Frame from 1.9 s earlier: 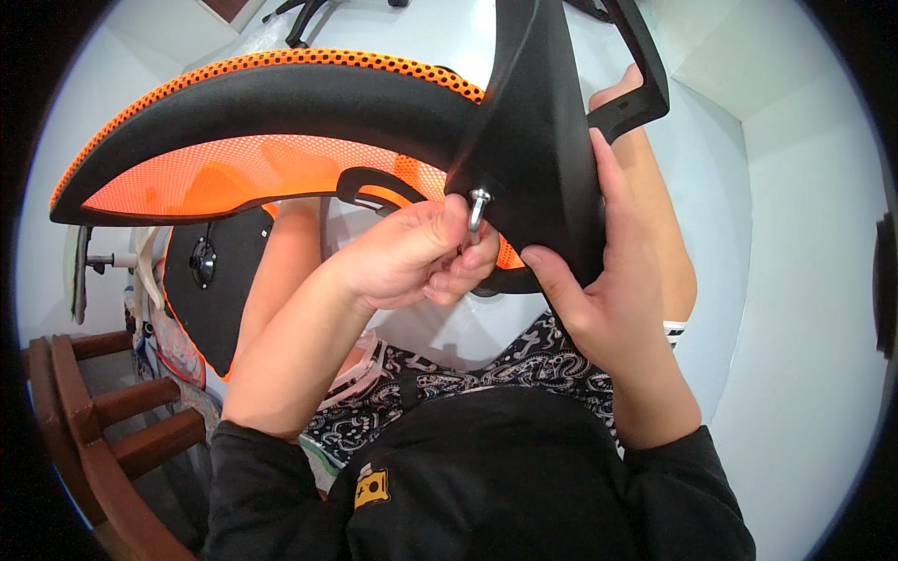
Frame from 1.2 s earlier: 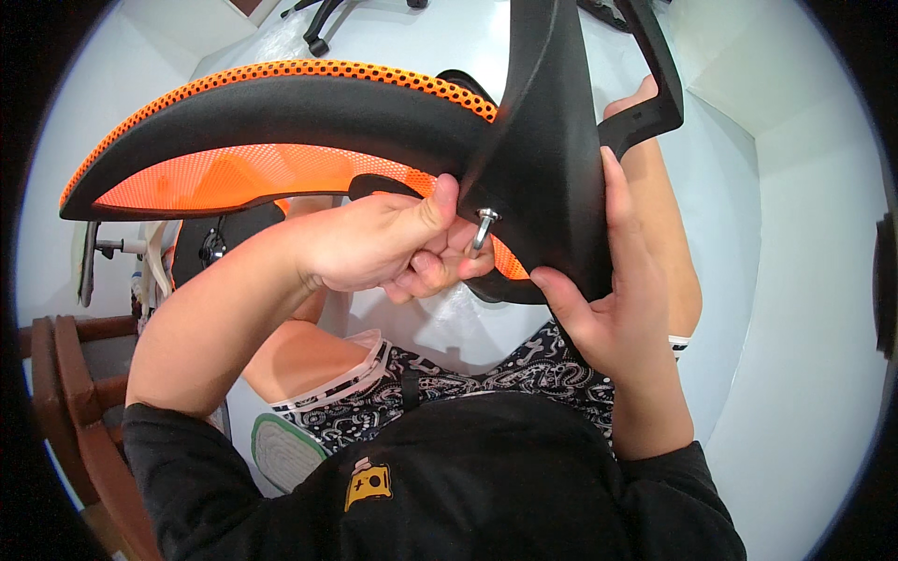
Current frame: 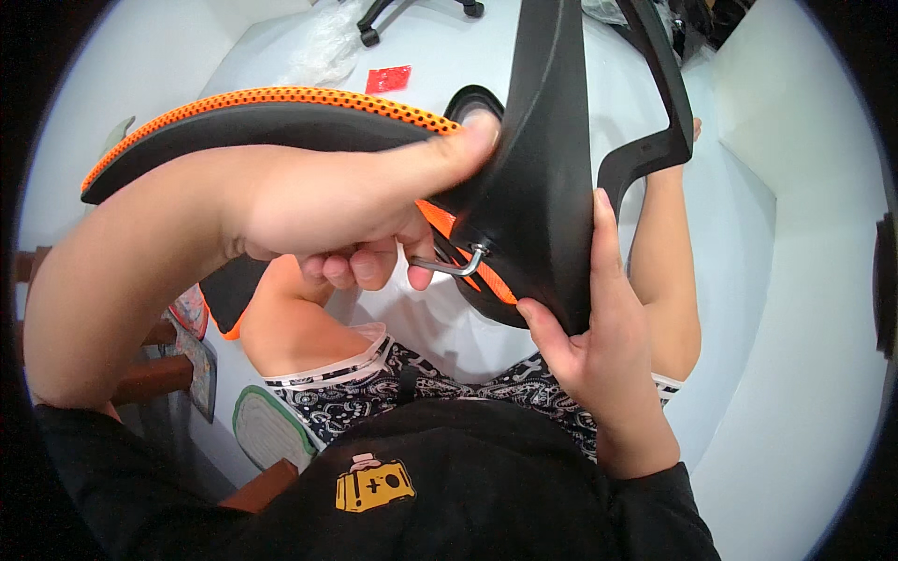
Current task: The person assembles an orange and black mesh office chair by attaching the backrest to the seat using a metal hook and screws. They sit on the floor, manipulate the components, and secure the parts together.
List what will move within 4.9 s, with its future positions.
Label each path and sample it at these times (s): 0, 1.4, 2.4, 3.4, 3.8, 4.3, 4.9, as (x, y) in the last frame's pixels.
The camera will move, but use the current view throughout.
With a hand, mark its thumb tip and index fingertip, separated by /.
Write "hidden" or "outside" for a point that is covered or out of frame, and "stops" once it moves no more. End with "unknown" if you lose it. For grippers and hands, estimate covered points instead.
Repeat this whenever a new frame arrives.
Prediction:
orange mesh chair backrest with black armrests: (372, 140) (320, 194) (370, 106) (426, 108) (422, 107) stops
silver Allen key: (452, 269) (400, 312) (503, 204) (535, 287) (537, 291) (533, 292) (518, 279)
silver screw: (480, 250) hidden (528, 191) (535, 184) (526, 182) (522, 185) (521, 188)
left hand: (492, 131)/(392, 291) (427, 194)/(368, 215) (460, 212)/(456, 183) (521, 296)/(531, 303) (522, 290)/(520, 280) (514, 293)/(508, 282) (503, 273)/(495, 257)
right hand: (534, 303)/(596, 193) (477, 350)/(538, 250) (556, 273)/(638, 178) (599, 236)/(649, 175) (589, 243)/(638, 175) (582, 247)/(634, 177) (579, 254)/(627, 182)

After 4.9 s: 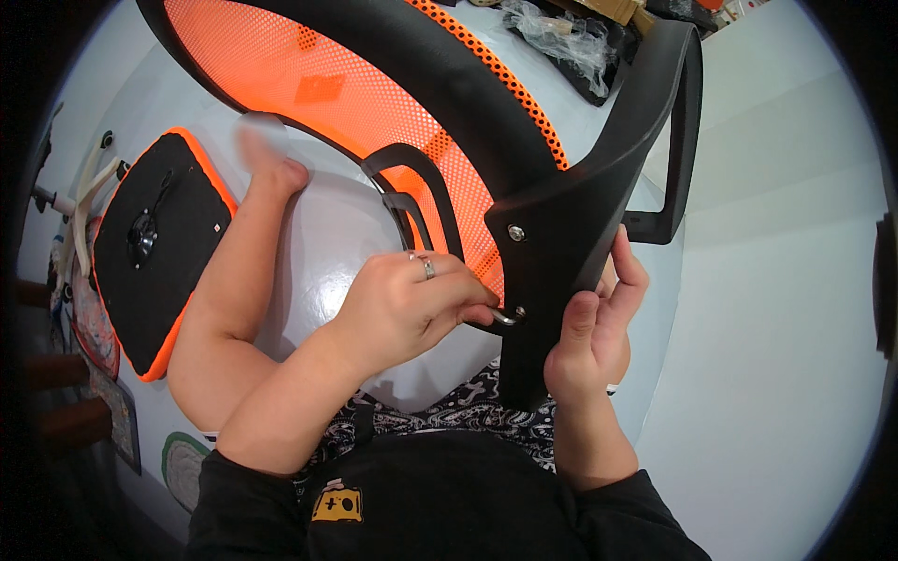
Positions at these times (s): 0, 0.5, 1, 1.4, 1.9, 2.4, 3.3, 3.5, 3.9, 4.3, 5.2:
orange mesh chair backrest with black armrests: (414, 140) (408, 140) (407, 141) (407, 143) (409, 142) (407, 143) (448, 139) (461, 138) (461, 138) (423, 143) (414, 145)
silver Allen key: (502, 318) (498, 329) (496, 330) (495, 330) (497, 328) (494, 328) (514, 316) (523, 312) (519, 312) (485, 292) (489, 313)
silver screw: (515, 233) (507, 233) (504, 234) (504, 233) (502, 231) (498, 232) (561, 199) (569, 198) (566, 203) (525, 210) (511, 208)
silver screw: (521, 311) (515, 312) (512, 313) (513, 312) (511, 311) (510, 312) (529, 301) (531, 303) (536, 303) (524, 305) (499, 307)
left hand: (485, 313)/(480, 298) (478, 326)/(480, 310) (476, 326)/(477, 312) (482, 326)/(484, 314) (480, 322)/(482, 308) (477, 325)/(476, 311) (484, 310)/(481, 305) (486, 306)/(482, 301) (489, 300)/(475, 288) (505, 309)/(489, 314) (492, 319)/(463, 299)
right hand: (581, 301)/(607, 232) (576, 300)/(609, 228) (577, 305)/(605, 231) (582, 303)/(608, 229) (578, 299)/(606, 226) (583, 299)/(606, 227) (617, 272)/(630, 219) (622, 274)/(637, 220) (619, 280)/(637, 223) (568, 287)/(570, 220) (542, 282)/(555, 236)

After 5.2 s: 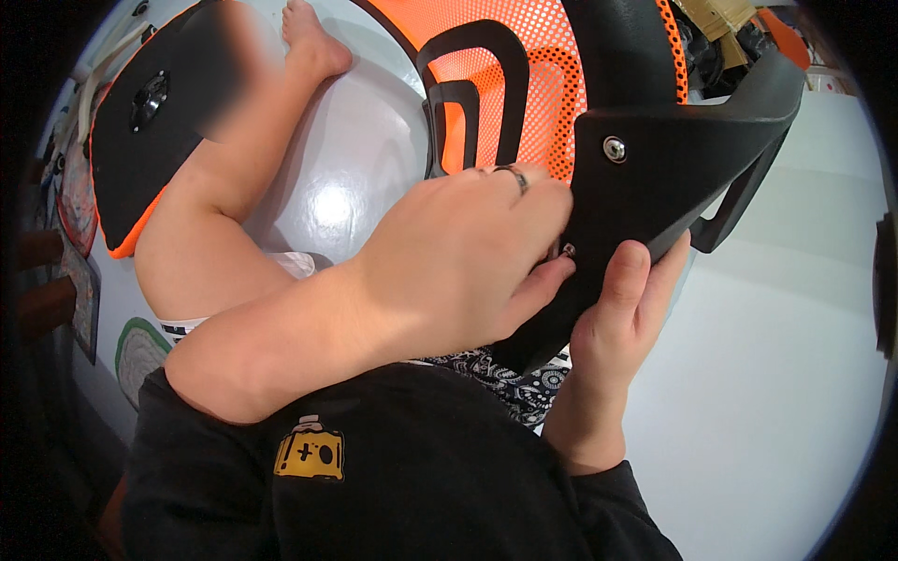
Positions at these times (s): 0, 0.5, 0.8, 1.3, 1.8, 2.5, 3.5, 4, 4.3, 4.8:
orange mesh chair backrest with black armrests: (530, 42) (500, 21) outside outside hidden hidden hidden hidden hidden hidden
silver Allen key: (554, 252) (523, 227) (514, 214) outside outside outside hidden hidden hidden hidden
silver screw: (613, 149) (581, 140) (598, 145) (801, 213) hidden hidden hidden hidden hidden hidden
silver screw: (568, 250) (568, 245) (568, 243) (732, 286) (800, 465) (779, 534) hidden hidden hidden hidden
left hand: (552, 261)/(533, 226) (543, 247)/(515, 250) (528, 182)/(501, 218) outside outside unknown
right hand: (633, 238)/(639, 198) (576, 237)/(647, 165) (592, 228)/(656, 166) (771, 298)/(782, 234) (807, 489)/(834, 448) (768, 547)/(788, 522) unknown

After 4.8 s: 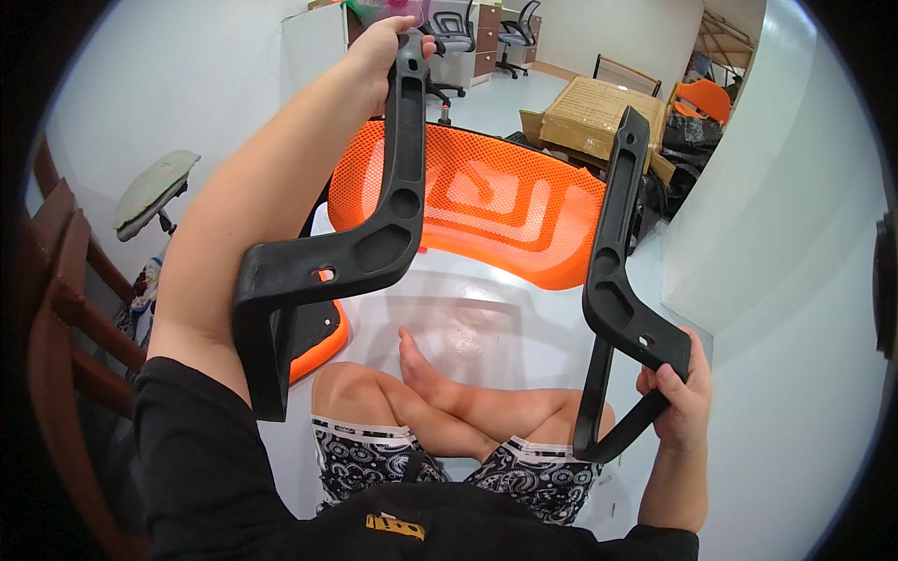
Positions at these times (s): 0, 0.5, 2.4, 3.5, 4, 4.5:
orange mesh chair backrest with black armrests: (491, 196) (494, 239) (486, 197) (538, 207) stops
orange and black seat cushion: (309, 330) (309, 330) (309, 330) (212, 283) (140, 293) (207, 337)
left hand: (412, 22)/(429, 40) (406, 77)/(426, 116) (273, 397)/(275, 400) (232, 351)/(235, 355) (160, 297)/(154, 297) (220, 255)/(204, 249)
right hand: (662, 361)/(665, 327) (723, 320)/(697, 299) (671, 319)/(673, 271) (696, 332)/(666, 339) (717, 322)/(687, 334) (726, 331)/(694, 337)

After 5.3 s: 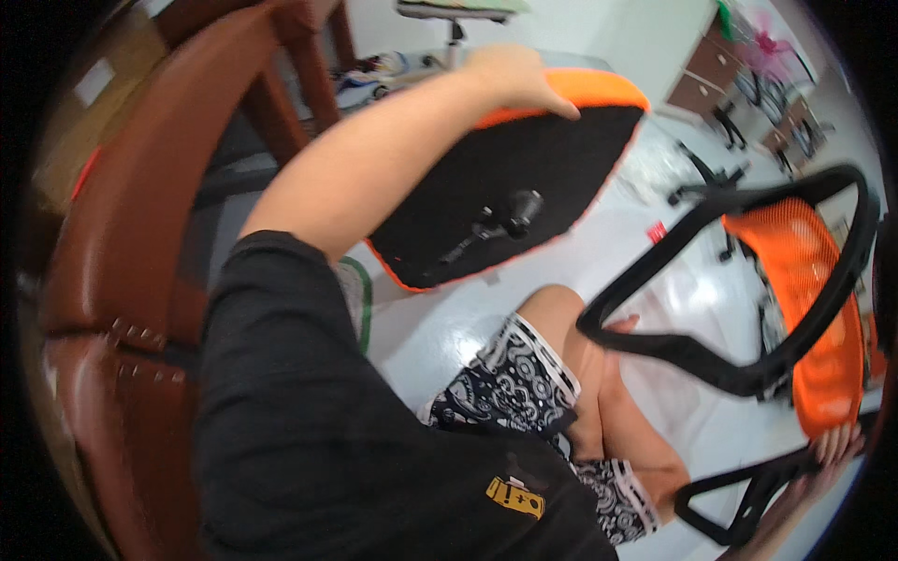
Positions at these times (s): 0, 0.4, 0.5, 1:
orange mesh chair backrest with black armrests: (807, 288) (845, 197) (836, 166) (798, 84)
left hand: (571, 120)/(528, 86) (549, 132)/(506, 92) (557, 134)/(513, 96) (558, 135)/(509, 103)

